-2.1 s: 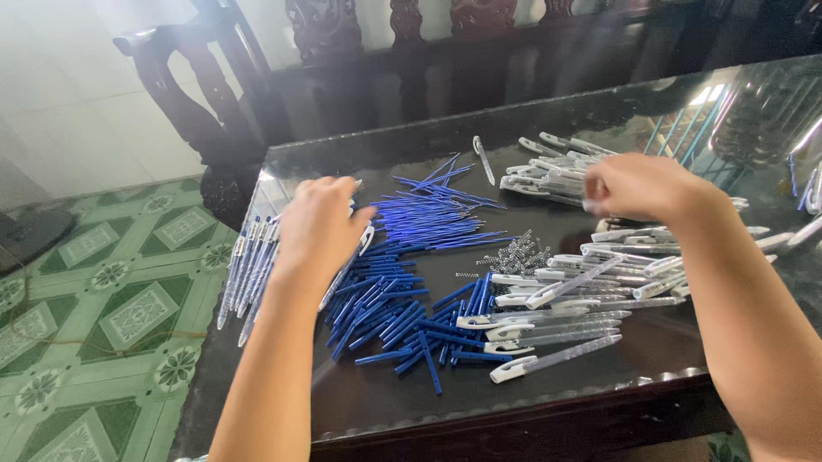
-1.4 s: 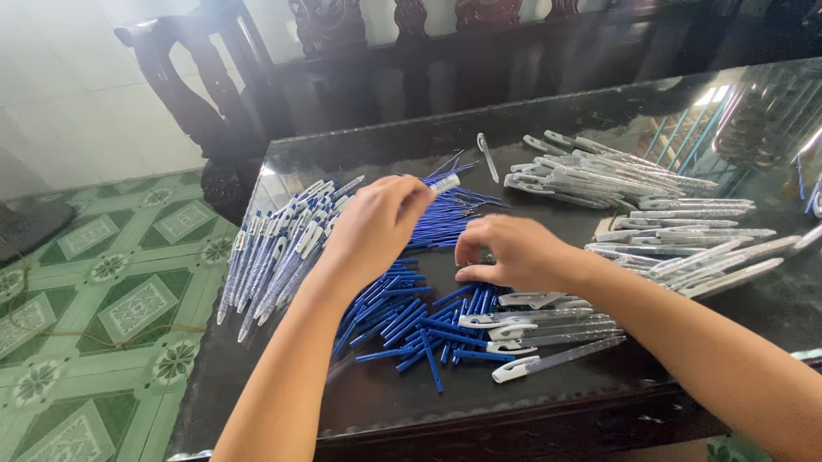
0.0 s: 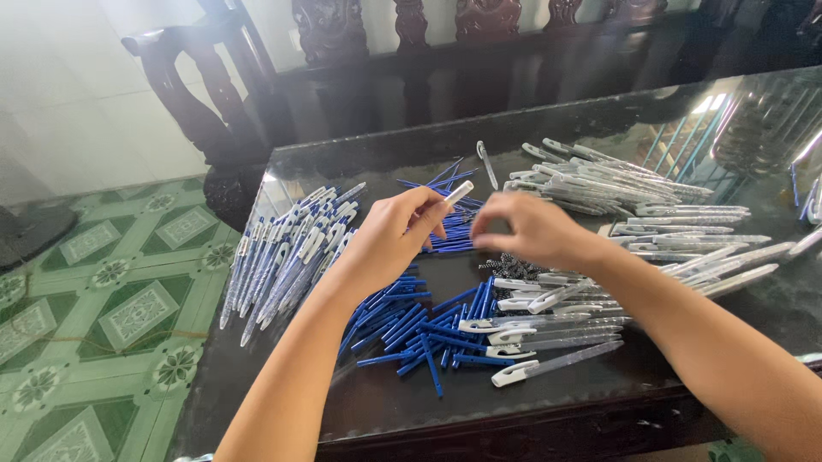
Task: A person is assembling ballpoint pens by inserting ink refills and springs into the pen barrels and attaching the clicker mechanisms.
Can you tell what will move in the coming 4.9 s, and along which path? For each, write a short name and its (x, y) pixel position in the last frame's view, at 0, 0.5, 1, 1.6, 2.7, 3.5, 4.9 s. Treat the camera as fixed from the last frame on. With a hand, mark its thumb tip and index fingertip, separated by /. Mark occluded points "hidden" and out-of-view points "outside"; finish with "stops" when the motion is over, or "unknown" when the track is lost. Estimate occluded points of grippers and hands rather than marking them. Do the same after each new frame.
clear pen barrel with white clip: (457, 194) (460, 203) (459, 207) (462, 211) hidden (413, 216) (425, 218)
thin blue ink refill: hidden hidden (484, 217) (522, 155) (430, 165) (458, 193) (456, 204)
blue clicker tube: hidden hidden hidden hidden hidden (517, 168) (480, 193)
left hand: (441, 207)/(451, 213) (447, 215)/(453, 220) (446, 219)/(452, 219) (446, 224)/(453, 224) (419, 183)/(430, 202) (444, 203)/(454, 201) (449, 208)/(462, 202)
right hand: (474, 246)/(480, 240) (480, 248)/(483, 243) (495, 226)/(500, 227) (503, 174)/(506, 163) (449, 308)/(462, 300) (507, 183)/(506, 158) (496, 189)/(480, 182)

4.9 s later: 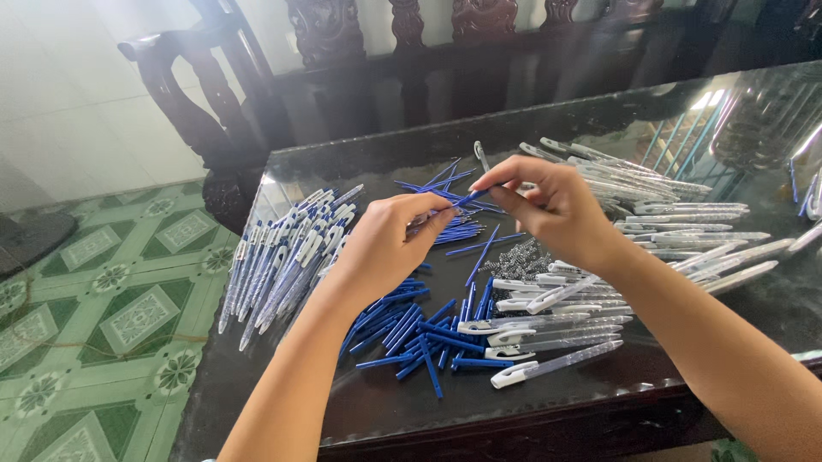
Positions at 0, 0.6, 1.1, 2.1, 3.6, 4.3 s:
clear pen barrel with white clip: (421, 221) (441, 219) (445, 208) (328, 201) hidden hidden
clear pen barrel with white clip: hidden hidden hidden hidden (552, 146) (450, 201)
left hand: (446, 211)/(458, 205) (444, 229)/(468, 179) (447, 223)/(434, 210) (332, 215)/(315, 211) (312, 199)/(287, 196) (438, 213)/(444, 228)
right hand: (492, 191)/(476, 184) (482, 204)/(484, 189) (484, 202)/(478, 187) (542, 200)/(543, 189) (565, 160)/(563, 160) (533, 241)/(531, 237)

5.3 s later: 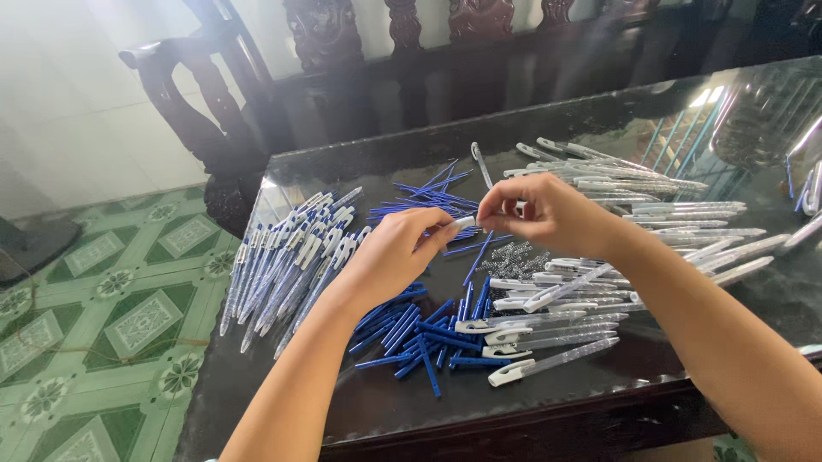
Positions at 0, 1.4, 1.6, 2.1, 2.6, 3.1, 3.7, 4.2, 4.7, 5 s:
clear pen barrel with white clip: (462, 223) (458, 210) (459, 211) (441, 209) hidden hidden (417, 228) (420, 228) (426, 220) (446, 234)
thin blue ink refill: (478, 258) (533, 139) (517, 157) (482, 183) (428, 158) (439, 173) (471, 197) (461, 207) hidden hidden
blue clicker tube: hidden hidden hidden hidden hidden (445, 293) (514, 157) (495, 183) (467, 204) hidden
left hand: (450, 230)/(457, 235) (448, 220)/(459, 223) (452, 221)/(460, 224) (444, 204)/(457, 223) (415, 185)/(428, 191) (433, 197)/(438, 207) (449, 219)/(459, 227) (448, 220)/(458, 231) (450, 223)/(459, 213) (459, 260)/(470, 186)
right hand: (483, 227)/(479, 226) (510, 161)/(506, 150) (492, 181)/(489, 172) (453, 229)/(458, 230) (464, 302)/(462, 299) (459, 287)/(468, 285) (507, 171)/(500, 164) (479, 199)/(477, 188) (485, 194)/(482, 190) (461, 222)/(461, 225)

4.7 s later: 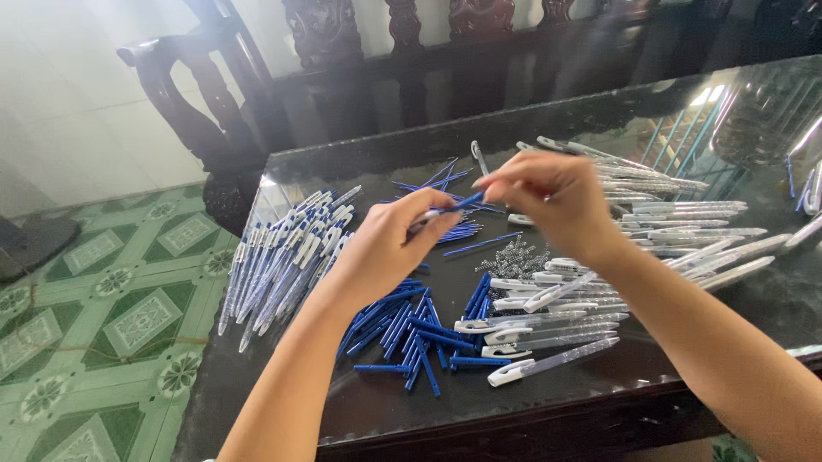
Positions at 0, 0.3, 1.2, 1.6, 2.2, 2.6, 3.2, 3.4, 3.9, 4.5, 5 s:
clear pen barrel with white clip: (425, 218) (445, 232) hidden hidden hidden hidden hidden hidden hidden hidden hidden
clear pen barrel with white clip: hidden hidden (527, 193) (497, 187) (374, 217) (440, 226) (458, 230) (459, 228) (456, 222) (444, 207) (451, 216)
thin blue ink refill: (483, 243) (483, 243) (483, 243) (483, 243) (483, 243) (483, 243) (483, 243) (483, 243) (483, 243) (484, 203) (485, 176)
left hand: (449, 221)/(459, 211) (459, 258)/(470, 184) (330, 234)/(316, 222) (416, 201)/(408, 194) (355, 150)/(385, 196) (434, 221)/(446, 239) (459, 240)/(464, 240) (460, 239)/(468, 236) (457, 231)/(465, 234) (445, 219)/(452, 219) (453, 226)/(454, 234)
right hand: (485, 191)/(482, 188) (461, 220)/(460, 222) (559, 222)/(556, 211) (521, 205)/(520, 195) (473, 273)/(484, 259) (464, 243)/(474, 245) (470, 213)/(468, 199) (471, 209)/(470, 196) (469, 209)/(468, 195) (468, 248)/(466, 235) (500, 184)/(490, 188)

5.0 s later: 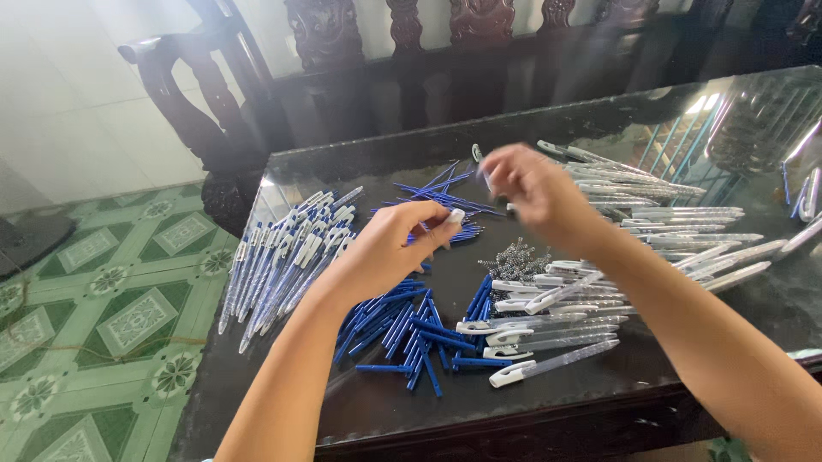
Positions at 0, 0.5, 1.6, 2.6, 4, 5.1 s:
clear pen barrel with white clip: (453, 218) (465, 232) hidden (416, 225) (442, 230) (442, 217)
thin blue ink refill: (487, 180) (512, 174) (412, 161) (450, 210) hidden hidden
blue clicker tube: hidden hidden hidden (483, 183) (459, 222) hidden
left hand: (456, 227)/(456, 235) (463, 239)/(467, 236) (404, 179)/(408, 199) (443, 217)/(447, 230) (458, 241)/(461, 183) (436, 233)/(444, 210)
right hand: (501, 187)/(491, 191) (519, 157)/(510, 150) (433, 267)/(436, 275) (481, 192)/(476, 184) (456, 229)/(458, 220) (473, 193)/(487, 238)

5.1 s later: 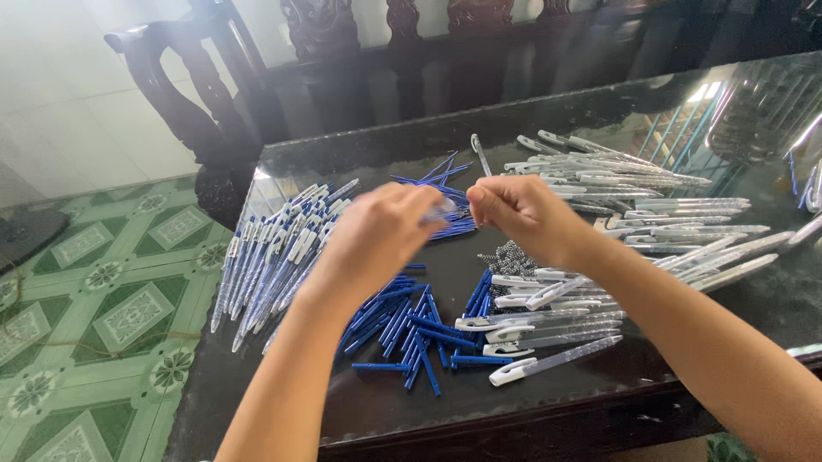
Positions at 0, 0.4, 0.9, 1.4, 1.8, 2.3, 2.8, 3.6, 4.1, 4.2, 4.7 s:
clear pen barrel with white clip: hidden (545, 202) (504, 194) (437, 209) (399, 231) (407, 257) (422, 261) (419, 259) (419, 259) (422, 265) (373, 286)
left hand: (433, 227)/(440, 203) (325, 230)/(312, 216) (357, 203)/(341, 195) (406, 164)/(421, 178) (379, 149)/(395, 181) (429, 186)/(430, 212) (466, 230)/(466, 225) (461, 220)/(465, 219) (454, 212)/(467, 213) (461, 218)/(474, 225) (414, 178)/(435, 194)
right hand: (470, 186)/(485, 232) (550, 197)/(558, 186) (509, 202)/(520, 197) (460, 226)/(463, 224) (475, 247)/(481, 248) (483, 222)/(473, 233) (467, 203)/(462, 197) (468, 190)/(464, 185) (470, 193)/(463, 191) (463, 200)/(457, 196) (451, 230)/(441, 216)

